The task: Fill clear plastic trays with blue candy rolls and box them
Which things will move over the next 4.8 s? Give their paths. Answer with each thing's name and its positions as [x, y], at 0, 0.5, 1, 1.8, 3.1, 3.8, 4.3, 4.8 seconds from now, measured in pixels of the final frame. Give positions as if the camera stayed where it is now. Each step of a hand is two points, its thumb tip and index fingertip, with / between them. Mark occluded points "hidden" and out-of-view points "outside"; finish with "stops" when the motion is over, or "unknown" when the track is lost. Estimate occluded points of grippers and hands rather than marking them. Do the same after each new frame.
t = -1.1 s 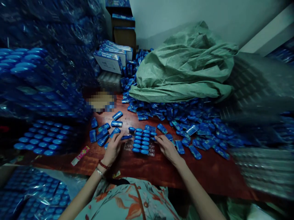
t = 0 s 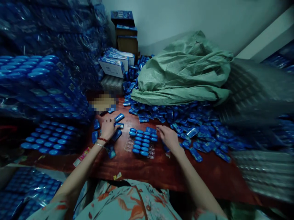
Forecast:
blue candy roll: [119, 126] [117, 129] [129, 138] [132, 138] stops
blue candy roll: [117, 136] [117, 136] [117, 136] [117, 136] [125, 139] [130, 142] stops
blue candy roll: [159, 130] [158, 126] [155, 146] [154, 144] stops
blue candy roll: hidden [167, 140] [167, 140] [167, 140] [165, 140] [154, 148] stops
left hand: [120, 125]/[116, 120] [116, 130]/[116, 129] [124, 140]/[128, 138] [133, 142]/[135, 142] [127, 141]/[127, 138] [127, 145]/[131, 146] [123, 132]/[126, 127] [123, 123]/[122, 119]
right hand: [158, 131]/[155, 127] [158, 129]/[158, 124] [159, 152]/[156, 146] [157, 148]/[151, 143] [165, 140]/[164, 135] [160, 153]/[152, 147] [166, 153]/[160, 144] [170, 154]/[166, 146]

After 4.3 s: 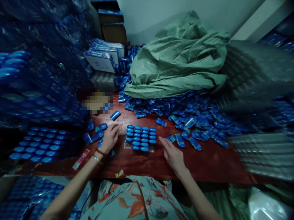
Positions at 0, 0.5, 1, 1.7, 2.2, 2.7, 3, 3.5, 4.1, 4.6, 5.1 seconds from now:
blue candy roll: [115, 116] [118, 117] [120, 143] [128, 142] stops
blue candy roll: [101, 128] [101, 128] [101, 128] [101, 128] [101, 128] [101, 128] [101, 128] [101, 128] [105, 125] [123, 148] hidden
blue candy roll: [170, 139] [169, 144] [154, 148] [152, 146] stops
blue candy roll: [161, 122] [161, 122] [161, 122] [161, 122] [159, 122] [167, 146] [157, 152] [151, 152] stops
left hand: [120, 129]/[123, 124] [120, 120]/[119, 116] [117, 146]/[117, 143] [126, 148]/[131, 149] [114, 152]/[113, 146] [116, 150]/[114, 144] [111, 143]/[110, 142] [114, 140]/[107, 136] [108, 125]/[106, 122] [119, 151]/[123, 145] [123, 150]/[129, 150]
right hand: [166, 146]/[159, 138] [170, 146]/[165, 139] [162, 152]/[154, 146] [156, 150]/[150, 146] [160, 125]/[160, 121] [163, 142]/[165, 139] [159, 155]/[158, 150] [157, 155]/[151, 157] [155, 153]/[154, 147] [158, 152]/[156, 148] [156, 146]/[154, 142]

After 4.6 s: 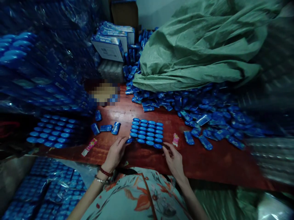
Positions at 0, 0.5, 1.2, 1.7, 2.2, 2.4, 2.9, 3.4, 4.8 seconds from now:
clear plastic tray: [147, 133] [146, 134] [148, 131] [147, 131] [160, 148] [160, 149] [162, 154] stops
shallow blue cardboard box: [103, 94] [103, 94] [103, 94] [104, 93] [136, 120] [139, 123] [139, 123] [138, 119] [133, 127]
blue candy roll: [120, 145] [120, 145] [120, 145] [120, 145] [120, 145] [120, 145] [120, 123] hidden hidden
blue candy roll: [116, 128] [116, 128] [116, 128] [116, 128] [116, 128] [116, 128] [116, 122] hidden hidden
blue candy roll: [106, 128] [106, 128] [106, 128] [106, 128] [106, 128] [106, 128] [107, 120] hidden hidden
left hand: [125, 143]/[129, 138] [128, 143]/[135, 143] [116, 121]/[117, 115] [108, 100]/[109, 98] [141, 131]/[143, 131] [140, 137]/[139, 127] [122, 127]/[113, 116] [129, 100]/[127, 93] [124, 106]/[124, 100]
right hand: [164, 147]/[162, 143] [163, 141]/[161, 137] [168, 128]/[168, 123] [155, 123]/[152, 119] [171, 149]/[170, 143] unknown

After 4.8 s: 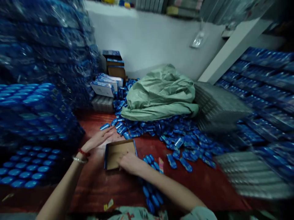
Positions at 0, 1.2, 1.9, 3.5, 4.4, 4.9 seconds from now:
clear plastic tray: [153, 183] [143, 180] [120, 160] [132, 173] stops
shallow blue cardboard box: [120, 154] [121, 157] [122, 163] [132, 175] stops
clear plastic bag: hidden hidden hidden outside outside [189, 154]
left hand: [113, 133]/[114, 128] [139, 178]/[136, 164] [117, 180]/[116, 175] unknown
right hand: [120, 167]/[120, 164] [148, 167]/[148, 154] [118, 153]/[115, 147] outside outside [165, 165]/[167, 168]

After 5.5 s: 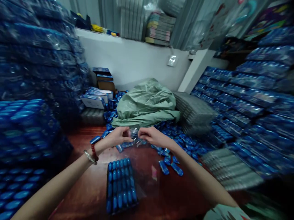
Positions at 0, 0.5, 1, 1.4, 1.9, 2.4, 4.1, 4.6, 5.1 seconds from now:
clear plastic tray: [121, 185] [121, 185] [121, 185] [121, 185] [121, 185] [121, 185] [119, 185] [119, 175] [120, 159]
shallow blue cardboard box: [121, 187] [121, 187] [121, 187] [121, 187] [121, 187] [121, 187] [119, 188] [119, 179] [120, 165]
clear plastic bag: [133, 140] [128, 134] [119, 143] [118, 153] [122, 152] [125, 158] [117, 179] [119, 171] [121, 160]
left hand: [132, 138]/[129, 138] [115, 124]/[117, 125] [103, 155]/[105, 151] [106, 166]/[109, 166] [113, 167]/[111, 165] [111, 174]/[114, 171] unknown
right hand: [139, 138]/[139, 140] [143, 126]/[142, 128] [133, 149]/[132, 145] [131, 162]/[127, 162] [135, 164]/[136, 166] [137, 176]/[137, 178] [138, 216]/[138, 211] unknown

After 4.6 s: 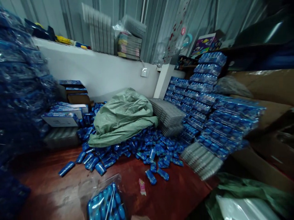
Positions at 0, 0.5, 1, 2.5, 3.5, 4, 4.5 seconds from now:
clear plastic tray: [101, 211] [97, 196] [85, 178] [72, 175] [88, 170] [95, 166] [95, 163]
shallow blue cardboard box: [102, 216] [98, 203] [87, 185] [76, 181] [90, 173] [97, 169] [96, 168]
clear plastic bag: [102, 203] [102, 190] [96, 166] [88, 169] [97, 166] [103, 165] [101, 164]

